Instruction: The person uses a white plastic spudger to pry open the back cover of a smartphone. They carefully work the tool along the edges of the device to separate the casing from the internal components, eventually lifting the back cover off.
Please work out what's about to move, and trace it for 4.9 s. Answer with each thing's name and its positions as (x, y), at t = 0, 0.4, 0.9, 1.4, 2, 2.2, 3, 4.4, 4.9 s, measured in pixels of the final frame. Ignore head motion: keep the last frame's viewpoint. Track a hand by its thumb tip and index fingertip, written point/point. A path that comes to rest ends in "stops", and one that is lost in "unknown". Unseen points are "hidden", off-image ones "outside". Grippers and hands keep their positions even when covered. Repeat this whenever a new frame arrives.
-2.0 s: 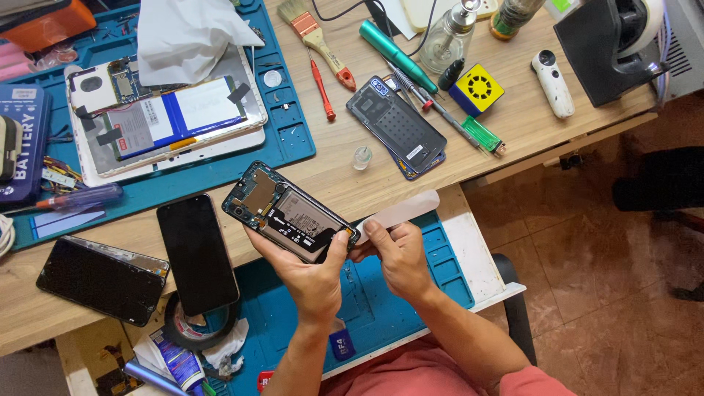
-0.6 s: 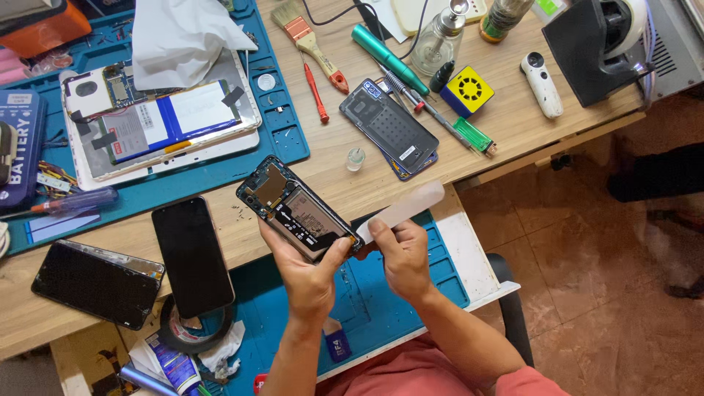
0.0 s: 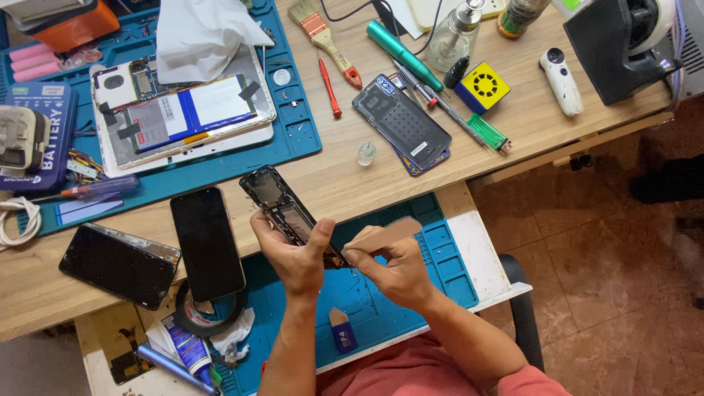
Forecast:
smartphone with exposed battery and circuit board: (292, 217) (296, 221) (309, 221) (328, 224) (342, 230) (348, 232) (343, 230) (359, 246) (360, 251)
flat white plastic spudger: (384, 236) (388, 238) (394, 233) (406, 221) (418, 208) (423, 202) (432, 230) (469, 282) (475, 280)
left hand: (328, 220)/(282, 206) (326, 217)/(293, 209) (340, 220)/(307, 208) (349, 234)/(322, 213) (382, 249)/(335, 212) (383, 245)/(340, 209) (378, 246)/(335, 205) (391, 264)/(350, 217) (380, 258)/(340, 221)
right hand: (349, 249)/(345, 256) (350, 250)/(343, 262) (356, 243)/(345, 255) (366, 231)/(355, 242) (372, 215)/(362, 222) (375, 206)/(366, 211) (374, 230)/(374, 234) (400, 263)/(399, 260) (413, 270)/(405, 266)

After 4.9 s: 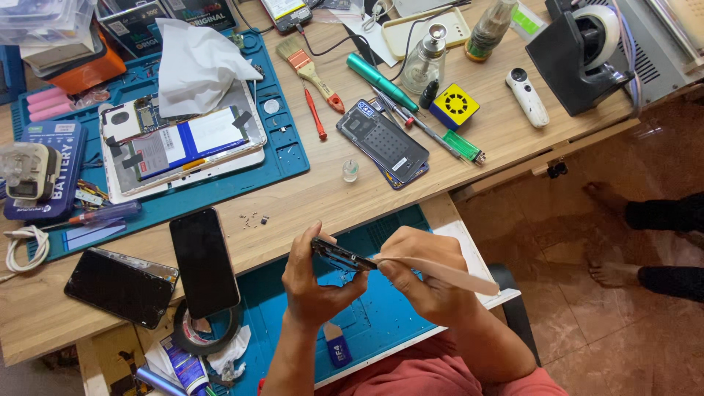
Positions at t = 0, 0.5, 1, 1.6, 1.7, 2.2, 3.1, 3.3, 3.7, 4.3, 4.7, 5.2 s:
smartphone with exposed battery and circuit board: (342, 257) (343, 257) (350, 252) (353, 253) (354, 253) (351, 252) (349, 275) (333, 276) (335, 275) (343, 278) stops
flat white plastic spudger: (438, 272) (434, 280) (430, 269) (427, 269) (426, 269) (420, 268) (393, 196) (372, 179) (403, 187) (414, 213) stops
left hand: (363, 264)/(321, 229) (363, 260)/(321, 230) (366, 260)/(327, 228) (367, 260)/(330, 229) (367, 258)/(330, 229) (368, 258)/(329, 229) (355, 297)/(364, 238) (316, 281)/(366, 247) (314, 274)/(377, 259) (321, 277)/(389, 270) (326, 270)/(392, 268) (327, 274)/(392, 265)
right hand: (382, 265)/(377, 263) (381, 261)/(376, 257) (381, 253)/(377, 254) (380, 247)/(377, 253) (383, 246)/(377, 251) (373, 245)/(370, 247) (379, 238)/(388, 234) (405, 221)/(416, 205) (380, 220)/(379, 212) (390, 234)/(394, 226) (396, 228)/(393, 229) (394, 225)/(393, 227)

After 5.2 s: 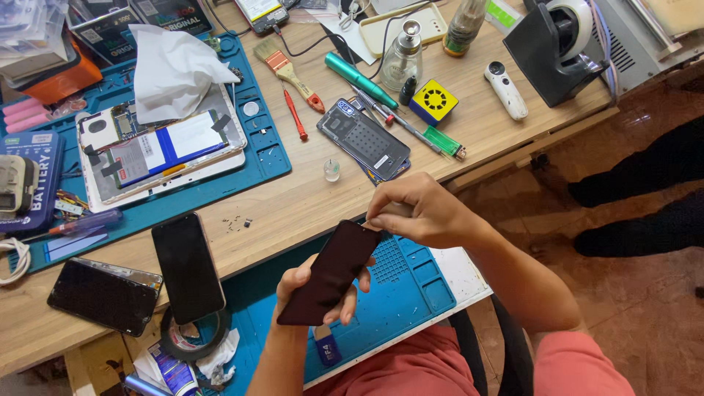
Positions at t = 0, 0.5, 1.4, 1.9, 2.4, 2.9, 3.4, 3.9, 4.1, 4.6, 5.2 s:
smartphone with exposed battery and circuit board: (329, 273) (323, 276) (334, 284) (337, 288) (333, 290) (333, 261) (326, 252) stops
flat white plastic spudger: (394, 211) (388, 218) (397, 227) (386, 223) (378, 219) (370, 216) (381, 218) (387, 226) (385, 231) (382, 234) (381, 244)
left hand: (307, 272)/(374, 261) (298, 276)/(368, 262) (322, 282)/(373, 270) (334, 283)/(375, 272) (339, 287)/(375, 269) (350, 269)/(333, 221) (355, 262)/(300, 219) (361, 258)/(307, 210) stops
right hand: (372, 220)/(371, 223) (364, 224)/(366, 223) (363, 234)/(364, 235) (372, 237)/(376, 242) (379, 233)/(362, 254) (366, 234)/(360, 234) (362, 226)/(359, 220) (365, 227)/(365, 232) (367, 231)/(366, 237) (364, 227)/(364, 238) (363, 239)/(361, 249)

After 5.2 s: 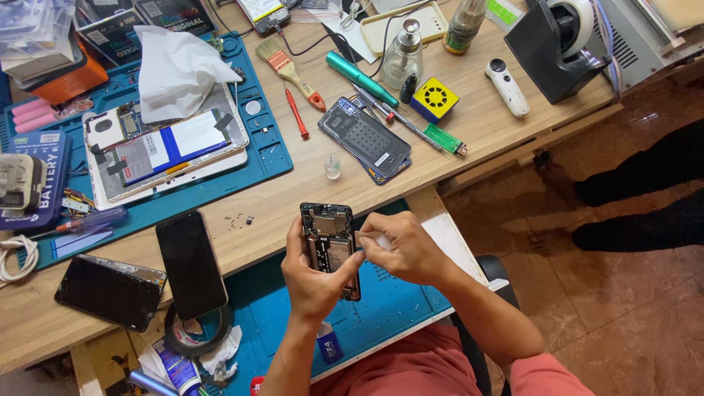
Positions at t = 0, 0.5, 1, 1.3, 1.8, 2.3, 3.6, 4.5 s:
smartphone with exposed battery and circuit board: (331, 251) (315, 244) (311, 242) (306, 241) (312, 243) (321, 244) (301, 234) (288, 230)
flat white plastic spudger: (381, 242) (371, 268) (365, 259) (362, 270) (364, 254) (371, 260) (360, 260) (350, 266)
left hand: (362, 255)/(307, 210) (343, 245)/(288, 208) (340, 242)/(285, 209) (326, 240)/(274, 209) (336, 241)/(286, 209) (344, 241)/(292, 210) (314, 234)/(269, 208) (302, 229)/(254, 211)
right hand: (363, 237)/(361, 247) (354, 265)/(353, 276) (350, 256)/(348, 269) (345, 266)/(348, 278) (348, 250)/(346, 263) (355, 257)/(357, 267) (354, 263)/(353, 272) (340, 250)/(339, 261)

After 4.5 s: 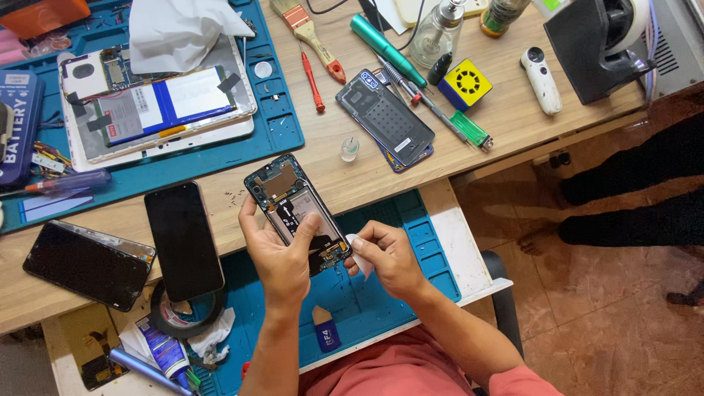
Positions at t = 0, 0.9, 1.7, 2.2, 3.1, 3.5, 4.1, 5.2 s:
smartphone with exposed battery and circuit board: (298, 215) (288, 214) (286, 219) (278, 228) (347, 269) (350, 263) (352, 262) (344, 251)
flat white plastic spudger: (362, 257) (351, 291) (350, 297) (354, 296) (427, 262) (413, 260) (409, 269) (393, 249)
left hand: (315, 215)/(261, 190) (298, 211)/(246, 198) (301, 216)/(269, 197) (279, 221)/(272, 200) (339, 280)/(348, 236) (356, 261)/(353, 225) (359, 251)/(352, 223) (353, 247)/(340, 213)
right hand: (353, 240)/(350, 251) (336, 259)/(334, 266) (333, 267)/(331, 273) (334, 265)/(332, 271) (395, 245)/(393, 248) (391, 236)/(388, 248) (387, 247)/(385, 260) (376, 248)/(378, 263)

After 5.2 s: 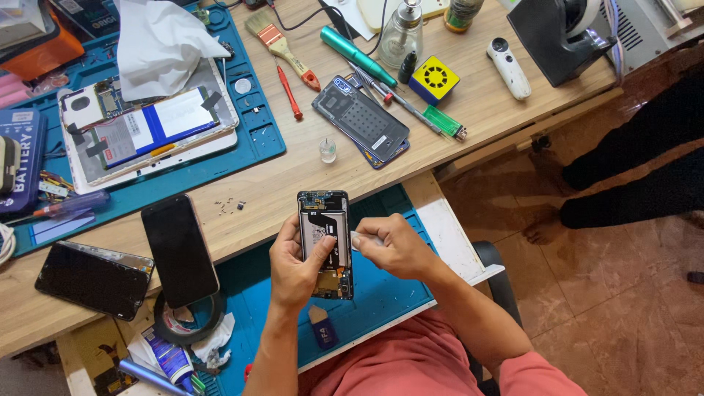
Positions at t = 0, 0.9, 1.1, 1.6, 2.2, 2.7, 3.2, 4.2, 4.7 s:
smartphone with exposed battery and circuit board: (326, 244) (320, 246) (316, 242) (317, 238) (318, 243) (307, 238) (306, 238) (271, 230) (281, 237)
flat white plastic spudger: (372, 239) (364, 227) (359, 247) (362, 249) (361, 230) (352, 240) (352, 251) (340, 278) (350, 277)
left hand: (333, 239)/(319, 210) (330, 239)/(317, 209) (323, 237)/(309, 208) (323, 230)/(309, 204) (326, 235)/(312, 209) (312, 229)/(300, 205) (309, 227)/(292, 204) (270, 223)/(249, 208) (275, 227)/(271, 209)
right hand: (355, 239)/(359, 254) (351, 226)/(352, 241) (344, 247)/(349, 261) (349, 250)/(352, 263) (345, 230)/(349, 247) (336, 242)/(340, 256) (341, 251)/(346, 266) (335, 277)/(341, 289) (342, 276)/(350, 289)

